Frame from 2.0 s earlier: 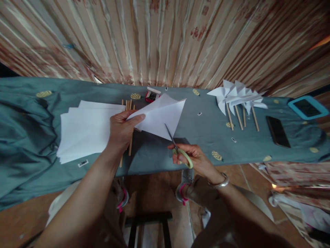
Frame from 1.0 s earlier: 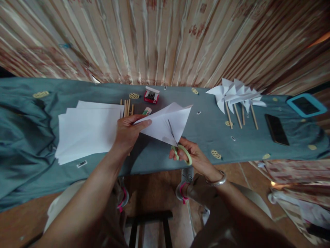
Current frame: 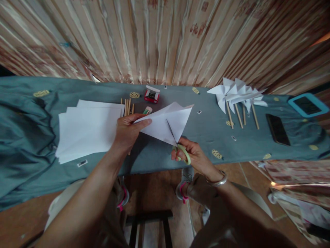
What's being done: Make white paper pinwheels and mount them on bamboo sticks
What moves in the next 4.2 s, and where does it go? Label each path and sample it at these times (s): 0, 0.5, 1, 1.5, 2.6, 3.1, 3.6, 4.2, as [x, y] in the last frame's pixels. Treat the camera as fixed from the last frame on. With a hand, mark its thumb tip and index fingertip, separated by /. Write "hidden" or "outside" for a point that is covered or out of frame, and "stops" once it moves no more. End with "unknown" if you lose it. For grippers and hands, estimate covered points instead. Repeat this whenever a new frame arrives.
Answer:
creased white paper square: [169, 121] [168, 121] [169, 122] [169, 123] [159, 110] [172, 139] [172, 135] [165, 118]
scissors with pale green handles: [177, 145] [177, 144] [177, 144] [177, 144] [181, 146] [218, 123] [201, 120] [190, 112]
left hand: [154, 119]/[150, 116] [154, 119]/[149, 116] [155, 120]/[150, 117] [156, 120]/[151, 117] [145, 114]/[142, 111] [160, 132]/[159, 129] [162, 130]/[156, 113] [172, 141]/[166, 122]
right hand: [176, 152]/[170, 146] [175, 152]/[170, 145] [175, 152]/[170, 146] [174, 151]/[168, 147] [184, 159]/[173, 146] [198, 137]/[207, 118] [189, 133]/[191, 121] [180, 121]/[182, 112]

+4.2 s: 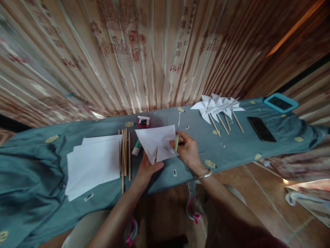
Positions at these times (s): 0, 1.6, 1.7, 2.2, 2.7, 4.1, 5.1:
creased white paper square: [158, 142] [131, 134] [132, 135] [136, 134] [139, 135] [138, 132] [136, 132]
scissors with pale green handles: [178, 132] hidden [167, 167] [164, 167] [164, 167] [164, 164] [163, 164]
left hand: [164, 163]/[159, 145] [141, 141]/[137, 138] [143, 141]/[138, 139] [145, 143]/[140, 139] [148, 144]/[141, 139] [150, 148]/[147, 151] [149, 148]/[146, 149]

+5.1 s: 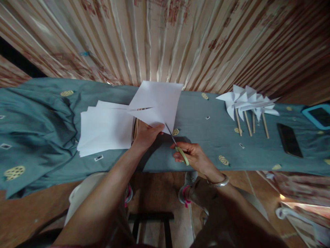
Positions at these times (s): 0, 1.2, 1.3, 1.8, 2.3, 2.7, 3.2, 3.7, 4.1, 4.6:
creased white paper square: [156, 105] [149, 108] [150, 108] [162, 112] [166, 112] stops
left hand: [166, 125]/[162, 126] [166, 125]/[162, 126] [166, 126]/[163, 127] [169, 132]/[167, 133] [170, 133]/[169, 135] [170, 133]/[169, 134] [170, 133]/[169, 133] stops

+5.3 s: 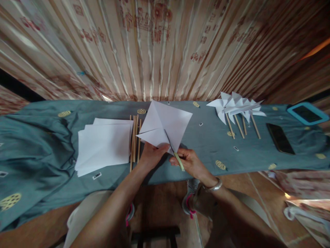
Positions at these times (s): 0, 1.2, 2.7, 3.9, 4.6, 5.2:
creased white paper square: [164, 126] [158, 122] [183, 135] [154, 122] [155, 123] [157, 123]
scissors with pale green handles: [174, 152] [177, 153] [204, 130] [182, 155] stops
left hand: [168, 146]/[166, 143] [164, 141]/[161, 141] [174, 146]/[170, 143] [147, 128]/[147, 122] [148, 129]/[150, 126] [150, 129]/[149, 124]
right hand: [168, 162]/[169, 163] [174, 166]/[170, 159] [193, 132]/[193, 132] [184, 166]/[178, 163] [183, 165]/[176, 161] [183, 166]/[174, 161]

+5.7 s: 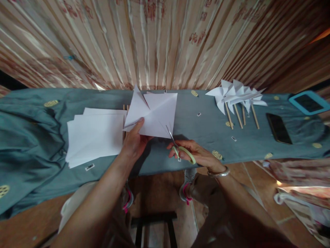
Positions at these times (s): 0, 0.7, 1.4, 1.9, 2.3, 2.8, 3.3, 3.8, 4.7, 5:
creased white paper square: [152, 113] [152, 113] [151, 114] [150, 114] [150, 112] [150, 111] [156, 117] [160, 119] stops
left hand: [144, 119]/[144, 114] [143, 118]/[142, 112] [142, 118]/[141, 111] [143, 117]/[142, 113] [154, 123]/[147, 112] [155, 125]/[147, 114] [159, 128]/[152, 118] [161, 130]/[155, 122] stops
right hand: [177, 156]/[169, 152] [174, 156]/[170, 153] [173, 157]/[170, 152] [172, 156]/[169, 151] [171, 157]/[169, 150] [171, 156]/[170, 151] [171, 153]/[168, 150] [170, 154]/[167, 145] [169, 152]/[165, 140] [168, 152]/[164, 141]

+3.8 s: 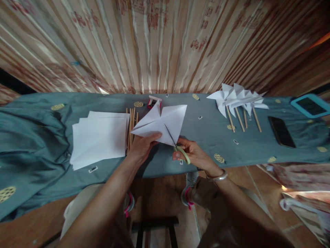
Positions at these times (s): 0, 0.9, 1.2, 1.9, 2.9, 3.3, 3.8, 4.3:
creased white paper square: [162, 122] [163, 121] [162, 123] [162, 123] [155, 118] [172, 133] [171, 122] [157, 124]
scissors with pale green handles: [176, 146] [177, 145] [176, 144] [176, 144] [207, 125] [199, 121] [193, 122] [183, 125]
left hand: [163, 133]/[157, 125] [165, 135]/[158, 124] [165, 134]/[159, 124] [164, 134]/[158, 126] [154, 127]/[150, 119] [165, 140]/[164, 133] [168, 135]/[171, 129] [161, 132]/[155, 125]
right hand: [172, 157]/[169, 148] [171, 154]/[167, 143] [170, 155]/[166, 143] [170, 154]/[167, 143] [195, 135]/[194, 128] [188, 130]/[191, 122] [181, 126]/[185, 123] [171, 131]/[173, 128]

